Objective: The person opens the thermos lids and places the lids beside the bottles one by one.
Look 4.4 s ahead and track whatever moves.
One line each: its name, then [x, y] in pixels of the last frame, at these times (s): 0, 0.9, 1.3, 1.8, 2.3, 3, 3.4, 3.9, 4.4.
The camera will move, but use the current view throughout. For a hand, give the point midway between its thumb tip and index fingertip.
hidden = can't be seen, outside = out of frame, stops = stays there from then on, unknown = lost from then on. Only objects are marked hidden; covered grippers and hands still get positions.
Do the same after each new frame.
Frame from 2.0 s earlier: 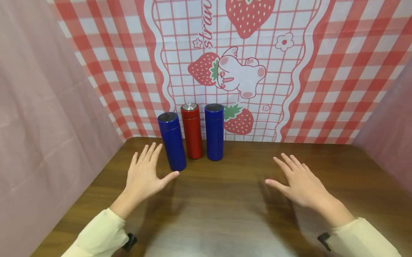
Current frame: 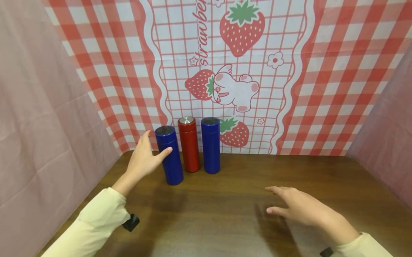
blue thermos bottle: [171, 163] [171, 163] [172, 163] [172, 164] [182, 169] [207, 185] [216, 191] [223, 195] [227, 200]
blue thermos lid: [165, 134] [165, 134] [165, 134] [166, 135] [178, 138] [205, 150] [215, 154] [221, 159] [226, 164]
left hand: [164, 138] [169, 131] [170, 132] [173, 132] [185, 135] [213, 148] [223, 152] [230, 156] [234, 161]
right hand: [267, 199] [262, 191] [258, 189] [253, 187] [250, 186] [246, 185] [242, 186] [240, 182] [233, 185]

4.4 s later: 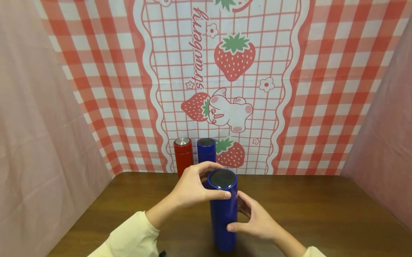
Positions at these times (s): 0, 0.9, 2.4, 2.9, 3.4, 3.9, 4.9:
blue thermos bottle: [224, 222] [225, 225] [222, 218] [223, 215] [222, 211] stops
blue thermos lid: [223, 183] [225, 186] [223, 182] [223, 178] [222, 175] stops
right hand: [230, 205] [229, 208] [227, 205] [226, 202] [225, 196] stops

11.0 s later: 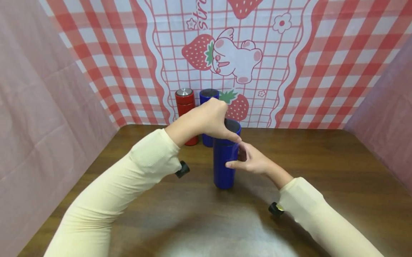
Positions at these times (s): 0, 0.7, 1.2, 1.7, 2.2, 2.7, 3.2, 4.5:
left hand: [233, 134] [235, 132] [236, 132] [236, 130] [236, 127] [241, 129] [234, 129] [231, 131]

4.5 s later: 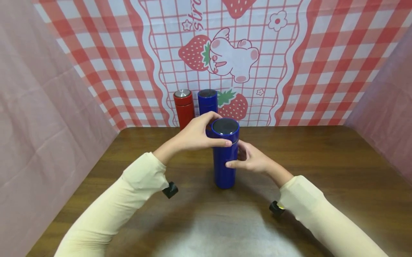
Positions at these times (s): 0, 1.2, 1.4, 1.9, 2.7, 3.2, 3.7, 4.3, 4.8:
blue thermos bottle: [225, 165] [226, 163] [226, 163] [226, 162] [226, 162] [230, 163] [237, 162] [280, 148] [310, 139]
blue thermos lid: [225, 131] [225, 127] [223, 125] [201, 121] [178, 141] [184, 178] [177, 188] [163, 186] [155, 187]
left hand: [229, 131] [227, 128] [225, 126] [207, 122] [184, 140] [190, 177] [184, 187] [170, 186] [164, 186]
right hand: [228, 153] [228, 154] [228, 154] [229, 155] [229, 156] [232, 154] [240, 152] [283, 140] [315, 132]

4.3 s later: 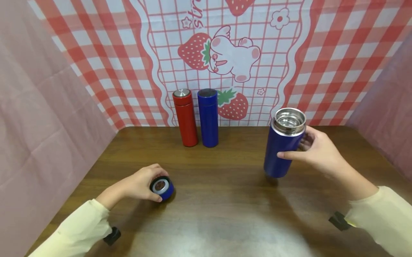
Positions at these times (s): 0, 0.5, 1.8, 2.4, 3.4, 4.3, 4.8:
blue thermos bottle: [282, 149] [313, 140] [312, 142] [308, 142] stops
left hand: [169, 187] [163, 188] [165, 187] [169, 163] [179, 100] [189, 95] [190, 95]
right hand: [285, 142] [318, 133] [317, 133] [314, 133] [314, 134] [313, 134] [313, 139]

